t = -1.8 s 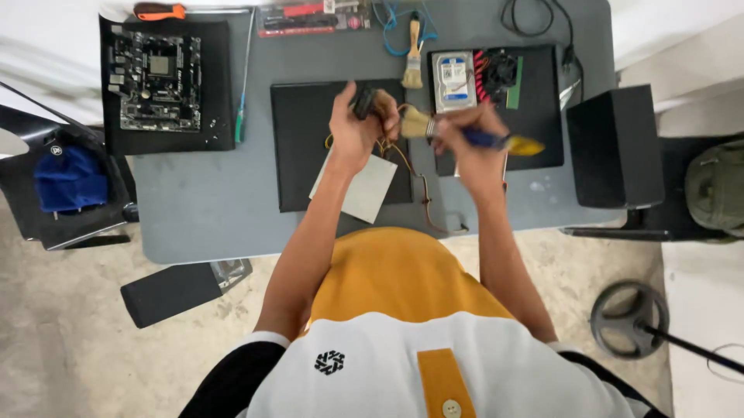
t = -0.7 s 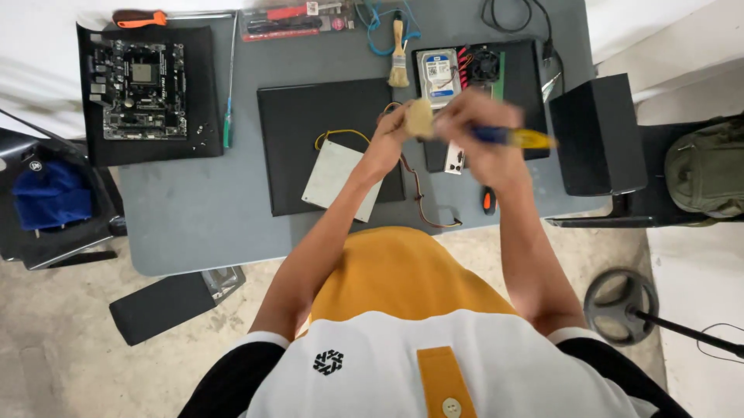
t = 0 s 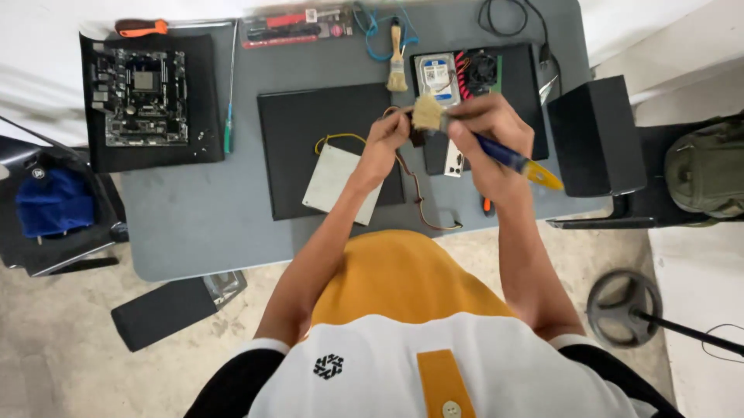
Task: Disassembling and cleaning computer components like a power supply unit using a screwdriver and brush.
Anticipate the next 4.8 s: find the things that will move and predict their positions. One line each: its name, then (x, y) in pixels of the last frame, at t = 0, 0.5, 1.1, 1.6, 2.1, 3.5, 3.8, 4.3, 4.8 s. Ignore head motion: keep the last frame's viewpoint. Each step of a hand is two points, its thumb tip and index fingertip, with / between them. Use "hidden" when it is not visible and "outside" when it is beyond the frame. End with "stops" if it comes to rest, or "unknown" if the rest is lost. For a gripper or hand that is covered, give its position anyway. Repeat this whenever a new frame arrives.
paintbrush with blue and yellow handle: (488, 144) (469, 142) (466, 157) (440, 157) (456, 143) (477, 129) (477, 133) (491, 119) (491, 115)
left hand: (411, 113)/(425, 117) (403, 109)/(422, 112) (407, 108)/(426, 109) (404, 112)/(419, 103) (388, 93)/(404, 97) (407, 115)/(411, 97) (401, 117)/(413, 100) (398, 117)/(409, 100) (402, 110)/(398, 125)
right hand: (443, 131)/(455, 145) (433, 134)/(445, 140) (425, 151)/(440, 155) (409, 149)/(422, 153) (433, 121)/(439, 133) (448, 107)/(455, 119) (452, 106)/(465, 126) (467, 95)/(475, 120) (464, 95)/(474, 117)

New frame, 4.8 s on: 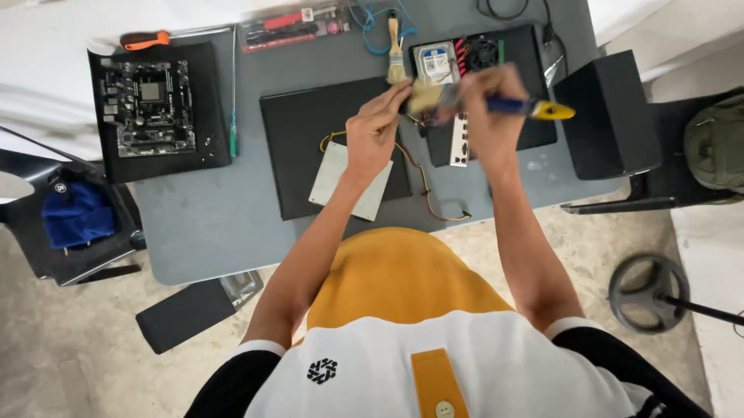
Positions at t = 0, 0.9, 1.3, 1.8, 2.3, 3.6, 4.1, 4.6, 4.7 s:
paintbrush with blue and yellow handle: (491, 104) (475, 88) (476, 89) (488, 92) (499, 81) (438, 112) (417, 130) (400, 137) (404, 145)
left hand: (401, 106)/(398, 121) (396, 97)/(408, 98) (399, 98)/(407, 100) (401, 105)/(408, 88) (399, 105)/(406, 84) (339, 90)/(348, 78) (346, 89)/(348, 72) (354, 89)/(359, 77) (353, 89)/(359, 79)
right hand: (462, 86)/(473, 107) (450, 70)/(462, 84) (446, 75)/(463, 92) (461, 66)/(478, 81) (470, 55)/(481, 68) (414, 107)/(425, 108) (392, 131)/(406, 133) (384, 139)/(397, 140) (387, 144)/(401, 146)

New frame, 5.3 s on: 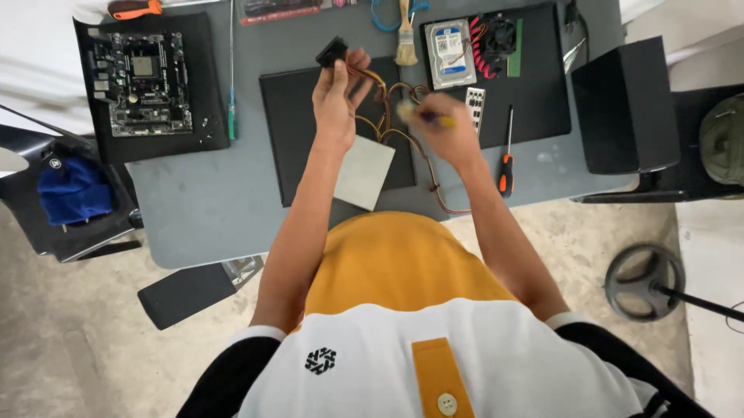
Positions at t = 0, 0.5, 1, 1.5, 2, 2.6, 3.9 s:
paintbrush with blue and yellow handle: (428, 117) (426, 112) (440, 131) (409, 141) (397, 95) (384, 87) (437, 212)
silver power supply unit with cables: (358, 171) (353, 168) (358, 172) (370, 163) (360, 121) (358, 111) (347, 64)
left hand: (340, 70)/(344, 48) (310, 82)/(321, 74) (312, 151)/(313, 156) (331, 116)/(339, 123) (330, 80)/(309, 54) (378, 152)/(322, 83) (333, 96)/(342, 27)
right hand: (405, 116)/(416, 117) (416, 108)/(425, 114) (425, 128)/(427, 130) (379, 146)/(403, 149) (368, 96)/(386, 73) (375, 84)/(381, 97) (434, 195)/(424, 213)

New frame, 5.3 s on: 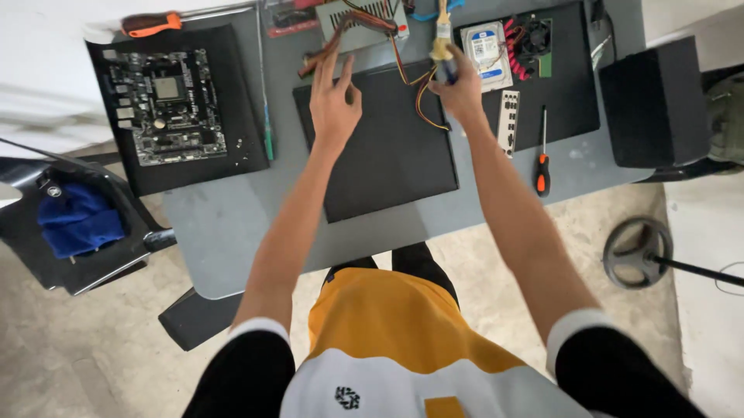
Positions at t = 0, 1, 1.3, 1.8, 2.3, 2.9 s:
paintbrush with blue and yellow handle: (446, 64) (470, 197) (479, 213) (460, 157) (396, 183) (405, 205)
silver power supply unit with cables: (360, 23) (369, 40) (338, 80) hidden hidden hidden
left hand: (351, 77)/(352, 52) (329, 73)/(328, 77) (323, 101)/(300, 92) (350, 199)/(328, 183) (341, 197)/(339, 191) (347, 200)/(345, 188)
right hand: (431, 77)/(445, 57) (457, 188)/(465, 200) (465, 207)/(470, 213) (455, 159)/(466, 156) (391, 184)/(394, 183) (398, 206)/(390, 206)

